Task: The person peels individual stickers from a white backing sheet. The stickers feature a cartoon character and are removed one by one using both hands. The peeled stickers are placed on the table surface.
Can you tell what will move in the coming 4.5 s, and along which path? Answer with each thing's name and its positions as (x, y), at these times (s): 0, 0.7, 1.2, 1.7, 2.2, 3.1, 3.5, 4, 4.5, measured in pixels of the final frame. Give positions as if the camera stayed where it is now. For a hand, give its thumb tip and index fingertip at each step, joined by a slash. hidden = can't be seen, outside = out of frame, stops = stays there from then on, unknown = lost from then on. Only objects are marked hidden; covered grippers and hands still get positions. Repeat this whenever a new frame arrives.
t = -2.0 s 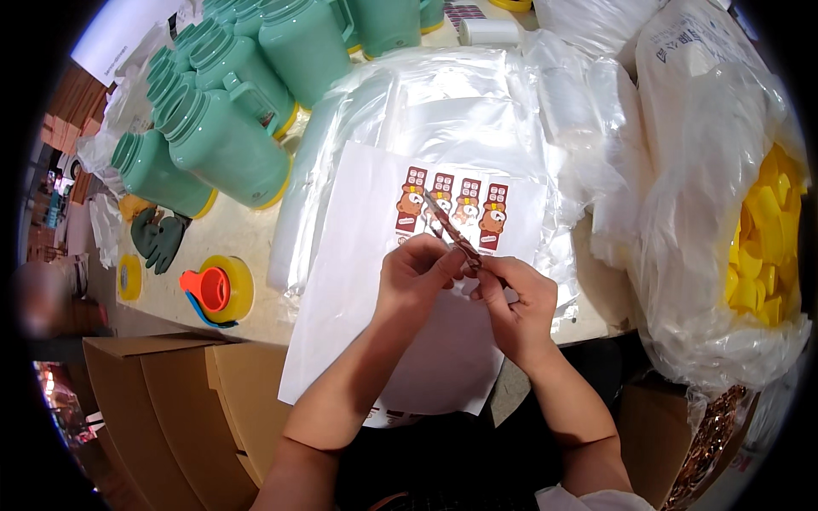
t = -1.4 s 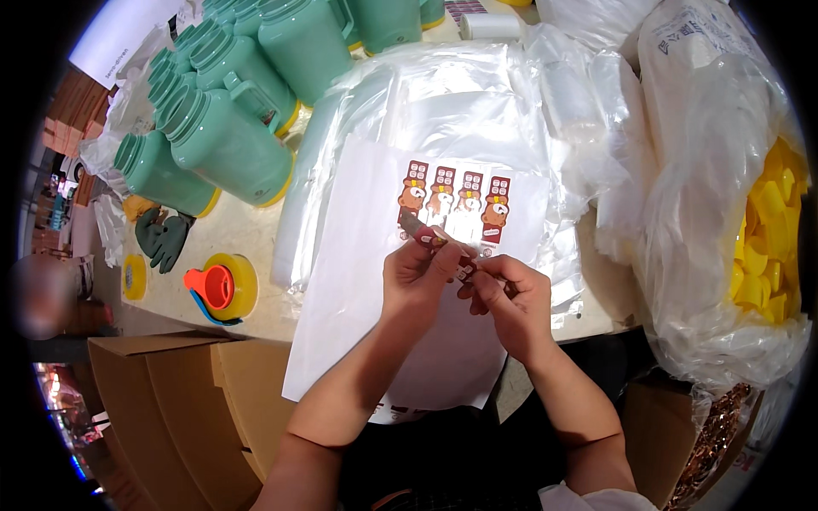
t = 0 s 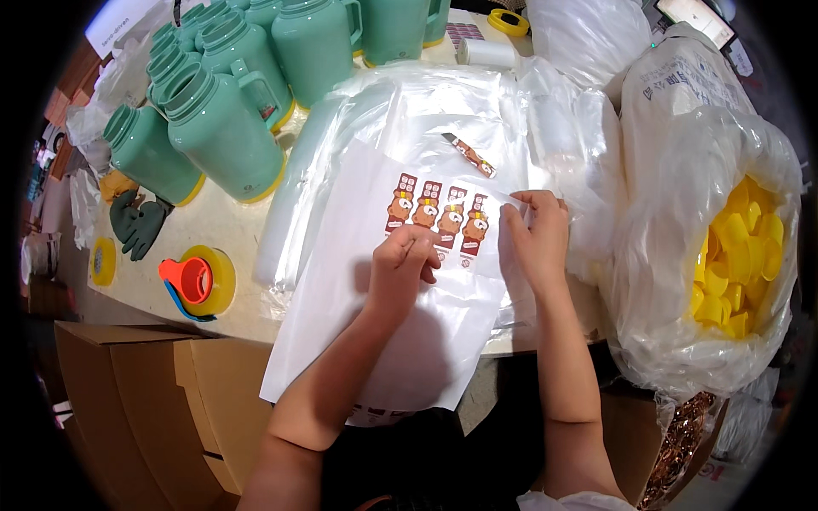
cartoon bear sticker: (476, 226) (460, 255) (453, 275) (449, 280) (447, 283) (472, 260) (448, 207) (424, 232) (422, 233)
left hand: (424, 239)/(436, 245) (441, 256)/(467, 228) (432, 273)/(461, 250) (431, 277)/(447, 262) (431, 281)/(444, 269) (420, 276)/(415, 252) (412, 234)/(402, 200) (422, 230)/(420, 223) (419, 223)/(421, 210)
right hand: (517, 209)/(520, 200) (474, 240)/(485, 245) (467, 254)/(475, 260) (462, 258)/(470, 261) (463, 263)/(474, 265) (506, 211)/(510, 206) (458, 210)/(463, 195) (444, 231)/(438, 219) (482, 154)/(486, 151)

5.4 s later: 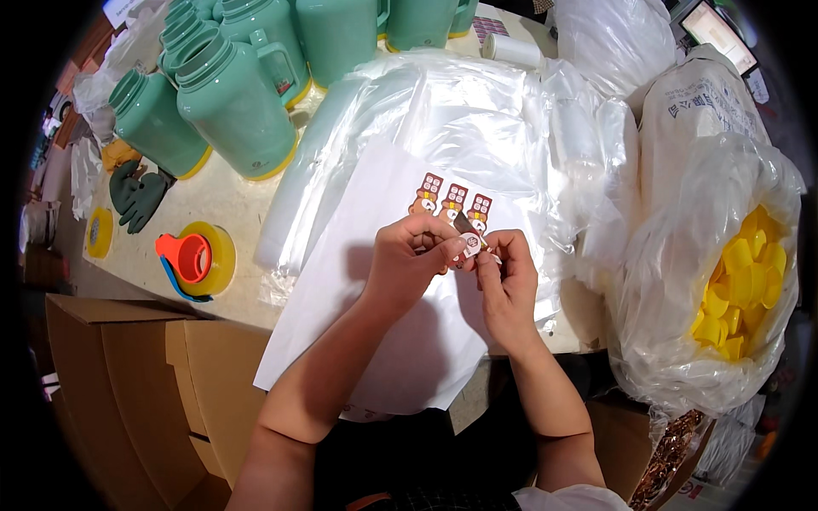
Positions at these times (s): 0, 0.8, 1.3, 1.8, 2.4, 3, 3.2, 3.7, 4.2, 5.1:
sticker-wrapped utility blade: (479, 243) (479, 249) (473, 253) (476, 248) (477, 251) (476, 261) (468, 259) (467, 249) (465, 241) (462, 250)
left hand: (459, 244)/(458, 245) (464, 250)/(451, 248) (462, 254)/(460, 251) (463, 258)/(462, 252) (461, 254)/(458, 252) (468, 260)/(468, 260) (461, 248)/(457, 251) (462, 244)/(459, 255) (457, 247)/(452, 255) (464, 259)/(471, 256)
right hand: (483, 253)/(481, 251) (476, 255)/(480, 261) (485, 245)/(483, 267) (480, 261)/(489, 251) (478, 270)/(473, 268) (487, 266)/(471, 273) (474, 271)/(471, 269) (476, 268)/(470, 272) (488, 261)/(482, 258) (486, 263)/(471, 282)

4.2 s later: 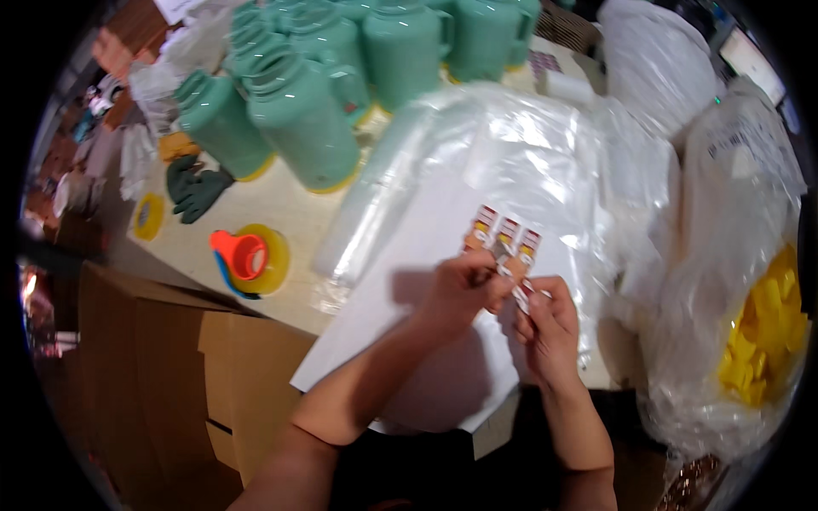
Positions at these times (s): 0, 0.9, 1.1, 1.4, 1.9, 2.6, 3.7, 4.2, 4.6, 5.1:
sticker-wrapped utility blade: (516, 273) (513, 281) (515, 277) (514, 278) (516, 305) (537, 226) (546, 196) stops
cartoon bear sticker: (525, 254) (525, 254) (525, 254) (525, 254) (525, 254) (525, 254) (525, 254) (518, 288) (511, 296) (519, 288)
left hand: (508, 278)/(503, 285) (514, 291)/(520, 288) (509, 288)/(514, 285) (515, 301)/(517, 290) (508, 308)/(519, 299) (471, 247)/(499, 267) (519, 255)/(534, 237) (513, 259)/(529, 253) (503, 269)/(517, 264) (486, 280)/(494, 281)
right hand: (536, 294)/(530, 291) (534, 295)/(518, 312) (533, 296)/(523, 302) (534, 298)/(518, 307) (533, 304)/(517, 331) (546, 254)/(533, 275) (549, 255)/(550, 239) (541, 257)/(548, 245) (533, 259)/(540, 253) (560, 242)/(564, 238)

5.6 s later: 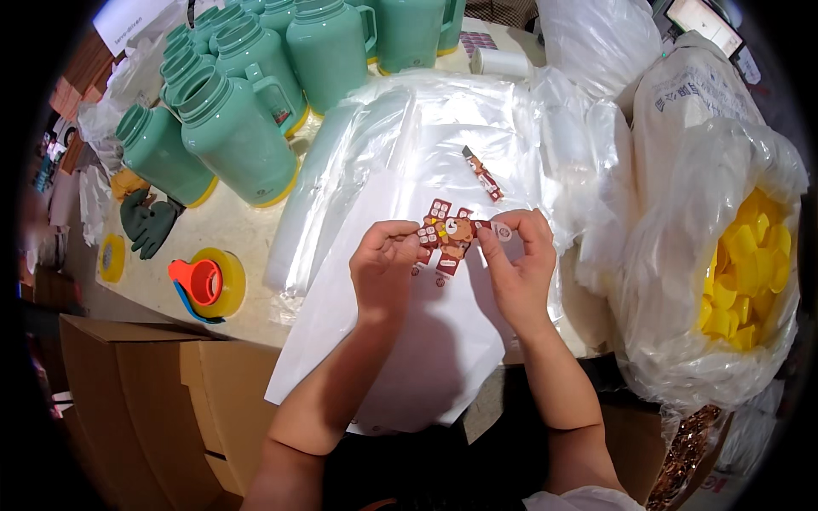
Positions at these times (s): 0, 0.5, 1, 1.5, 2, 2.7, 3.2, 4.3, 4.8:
sticker-wrapped utility blade: (482, 174) (482, 174) (494, 158) (481, 237) (473, 251) (470, 254) (467, 260) (477, 265) (477, 271)
cartoon bear sticker: (460, 231) (434, 250) (436, 235) (461, 251) (451, 251) (458, 257) (450, 260) (464, 264) (461, 271)
left hand: (416, 244)/(410, 225) (432, 249)/(436, 238) (429, 230)/(433, 228) (450, 244)/(451, 249) (444, 241)/(442, 250) (454, 255)/(448, 261) (460, 259)/(454, 258) (461, 268)/(459, 270) (467, 278)/(467, 276)
right hand: (484, 234)/(494, 235) (463, 246)/(464, 234) (501, 160)/(505, 162) (487, 245)/(476, 247) (481, 250)/(479, 268) (471, 266)/(463, 265) (473, 261)/(475, 281) (490, 256)/(483, 283) (491, 255)/(485, 285)

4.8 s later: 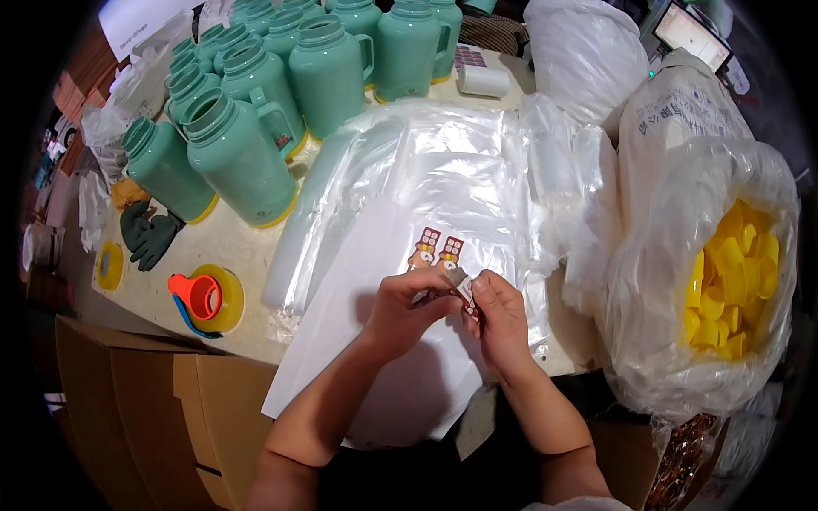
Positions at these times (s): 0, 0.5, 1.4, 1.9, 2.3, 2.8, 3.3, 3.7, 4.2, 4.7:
left hand: (456, 299)/(455, 298) (456, 310)/(466, 285) (445, 284)/(444, 288) (448, 288)/(445, 283) (448, 291)/(444, 283) (448, 292)/(445, 285) (455, 300)/(450, 290) (454, 302)/(448, 294) (463, 310)/(459, 307) (451, 296)/(453, 296)
right hand: (478, 278)/(473, 305) (469, 291)/(466, 299) (467, 289)/(464, 296) (462, 294)/(465, 295) (460, 296)/(466, 297) (459, 297)/(464, 297) (468, 296)/(470, 301) (473, 294)/(474, 295) (478, 293)/(484, 297) (471, 297)/(466, 303)

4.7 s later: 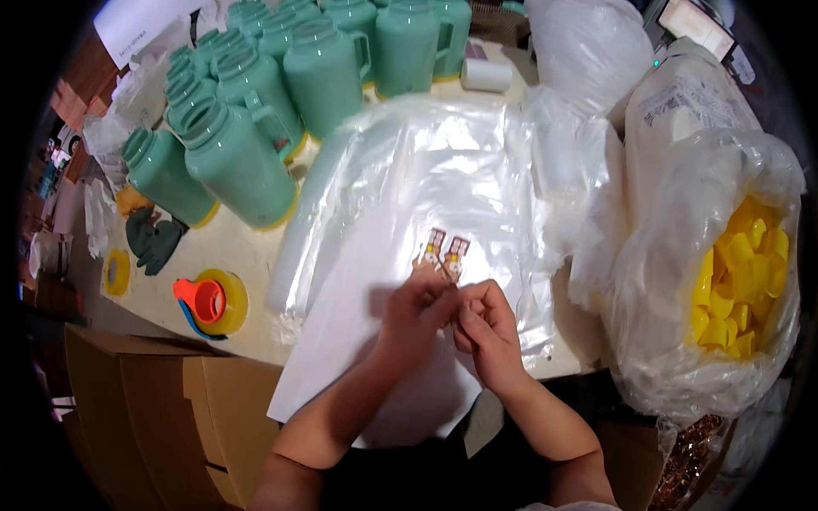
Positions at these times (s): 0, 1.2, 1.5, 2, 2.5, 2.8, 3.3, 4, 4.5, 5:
sticker-wrapped utility blade: (456, 286) (459, 303) (468, 290) (480, 288) (483, 294) (522, 249) (502, 236) stops
white backing sheet: (390, 322) (390, 322) (390, 322) (390, 322) (390, 322) (390, 322) (390, 322) (392, 339) (398, 346) (404, 335)
cartoon bear sticker: hidden hidden hidden hidden (474, 306) (515, 261) hidden hidden hidden hidden
cartoon bear sticker: (429, 254) (429, 254) (429, 254) (429, 254) (429, 254) (429, 254) (429, 254) (429, 254) (418, 290) (420, 247)
left hand: (452, 298)/(454, 298) (468, 315)/(463, 309) (470, 308)/(457, 302) (463, 307)/(455, 295) (457, 294)/(460, 311) (417, 269)/(432, 282) (414, 269)/(417, 272) (436, 300)/(473, 277) (429, 306)/(446, 302) (385, 270)/(385, 264)
right hand: (471, 300)/(466, 306) (479, 292)/(466, 311) (478, 301)/(467, 305) (487, 293)/(474, 296) (486, 290)/(483, 306) (525, 247)/(520, 258) (477, 265)/(483, 241) (466, 284)/(471, 264) (469, 283)/(481, 269) (498, 272)/(506, 256)

